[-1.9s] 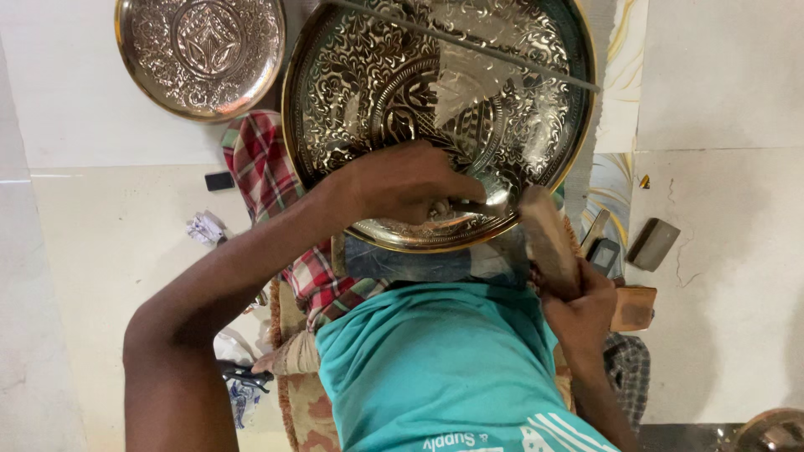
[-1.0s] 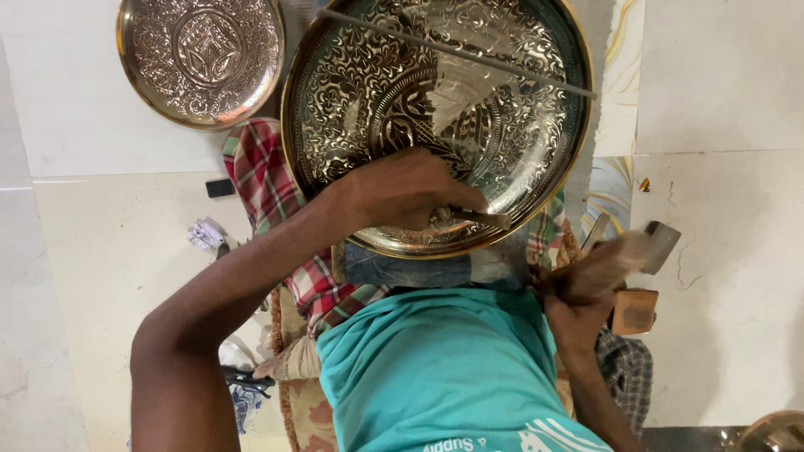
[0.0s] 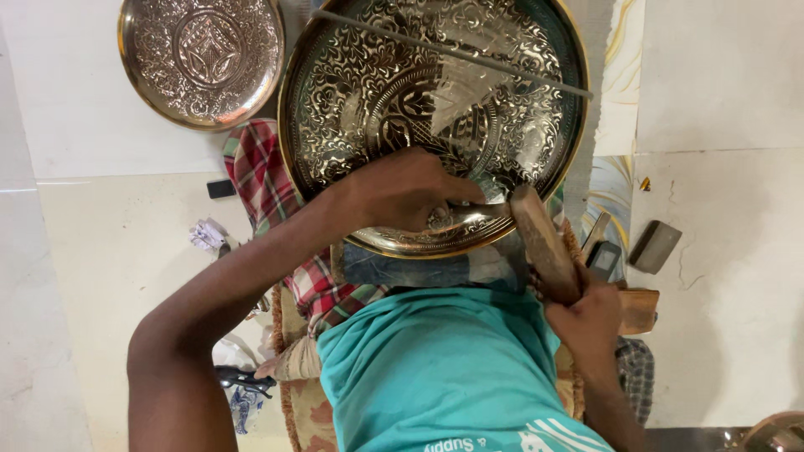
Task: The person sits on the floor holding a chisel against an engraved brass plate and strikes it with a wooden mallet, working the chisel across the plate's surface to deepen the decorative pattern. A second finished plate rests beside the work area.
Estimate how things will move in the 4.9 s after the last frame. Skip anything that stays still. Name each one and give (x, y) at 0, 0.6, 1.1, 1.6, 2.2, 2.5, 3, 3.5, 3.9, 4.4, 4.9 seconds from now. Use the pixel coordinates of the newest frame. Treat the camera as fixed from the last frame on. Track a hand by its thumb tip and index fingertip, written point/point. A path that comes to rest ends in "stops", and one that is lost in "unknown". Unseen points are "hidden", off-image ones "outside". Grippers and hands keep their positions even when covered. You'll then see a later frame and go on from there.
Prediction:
wooden mallet stick: (546, 247) (592, 244) (595, 241) (534, 231) (579, 246) (548, 229) (573, 244) (630, 249) (540, 230) (568, 226) (566, 225)
left hand: (428, 209)/(482, 201) (442, 206)/(488, 211) (436, 200)/(479, 204) (440, 200)/(490, 204) (440, 202)/(492, 209) (443, 200)/(491, 207) (443, 196)/(495, 206) (442, 200)/(489, 202) (450, 197)/(494, 203) (453, 209)/(487, 213) (450, 211)/(487, 211)
right hand: (550, 290)/(561, 270) (519, 283)/(538, 276) (521, 282)/(541, 266) (521, 290)/(533, 271) (518, 293)/(533, 268) (520, 286)/(534, 272) (520, 288)/(531, 267) (526, 280)/(543, 272) (514, 292)/(525, 277) (496, 293)/(515, 280) (491, 288)/(510, 271)

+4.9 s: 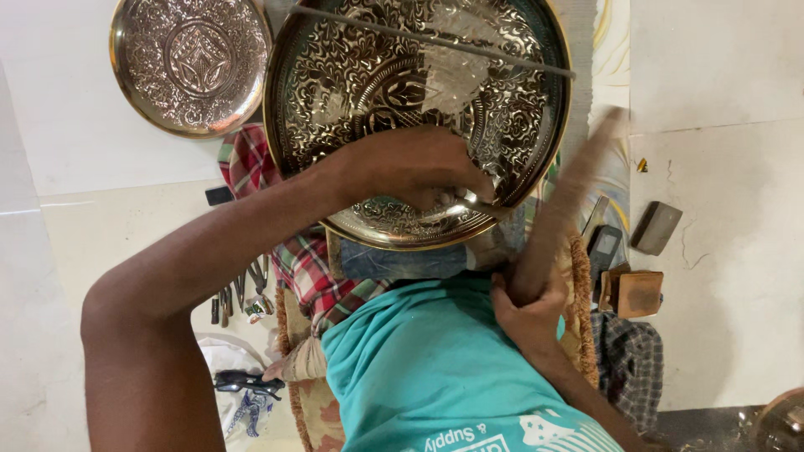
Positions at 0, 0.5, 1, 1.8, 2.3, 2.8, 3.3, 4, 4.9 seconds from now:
wooden mallet stick: (564, 211) (566, 208) (532, 195) (620, 203) (581, 183) (616, 203) (550, 245) (537, 268) (523, 250)
small metal chisel: (480, 206) (479, 208) (476, 209) (480, 206) (479, 204) (498, 177) (463, 225) (460, 245) (446, 250)
left hand: (446, 203)/(483, 200) (444, 201)/(478, 204) (443, 200)/(483, 203) (436, 197)/(491, 195) (434, 195)/(482, 199) (458, 181)/(498, 169) (419, 215)/(477, 218) (421, 227)/(470, 237) (417, 234)/(460, 243)
right hand: (493, 278)/(511, 261) (493, 276)/(510, 264) (493, 277)/(511, 260) (499, 270)/(522, 262) (495, 270)/(510, 250) (502, 274)/(522, 263) (531, 303)/(546, 285) (538, 262)/(553, 246) (514, 204)/(539, 196)

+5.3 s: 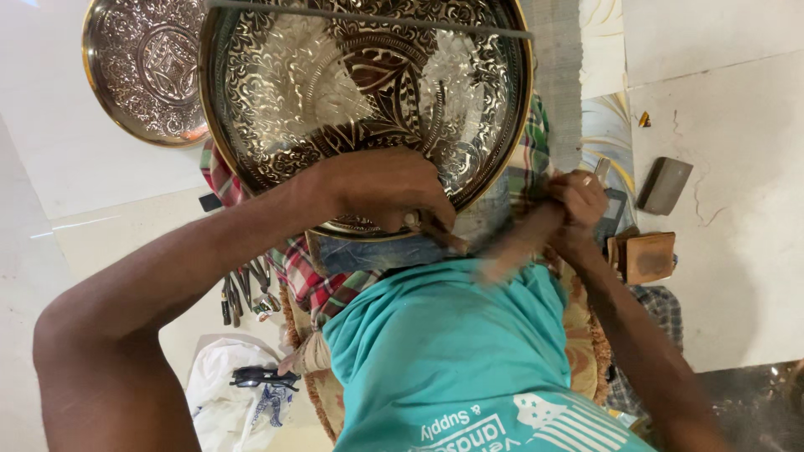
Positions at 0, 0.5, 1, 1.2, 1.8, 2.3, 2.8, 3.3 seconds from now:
wooden mallet stick: (523, 241) (556, 227) (524, 208) (605, 210) (541, 211) (524, 217) (530, 211) (532, 217)
small metal chisel: (440, 235) (448, 193) (442, 201) stops
left hand: (397, 217)/(436, 228) (399, 196)/(457, 181) (392, 206)/(450, 187) (388, 206)/(445, 185) (393, 206)/(451, 186) (403, 211)/(458, 192) (390, 209)/(458, 193) (395, 206)/(452, 186)
right hand: (520, 177)/(535, 178) (522, 207)/(538, 187) (532, 245)/(543, 226) (534, 244)/(540, 234) (522, 238)/(531, 218) (522, 242)/(537, 228) (521, 238)/(529, 218) (531, 253)/(532, 229)

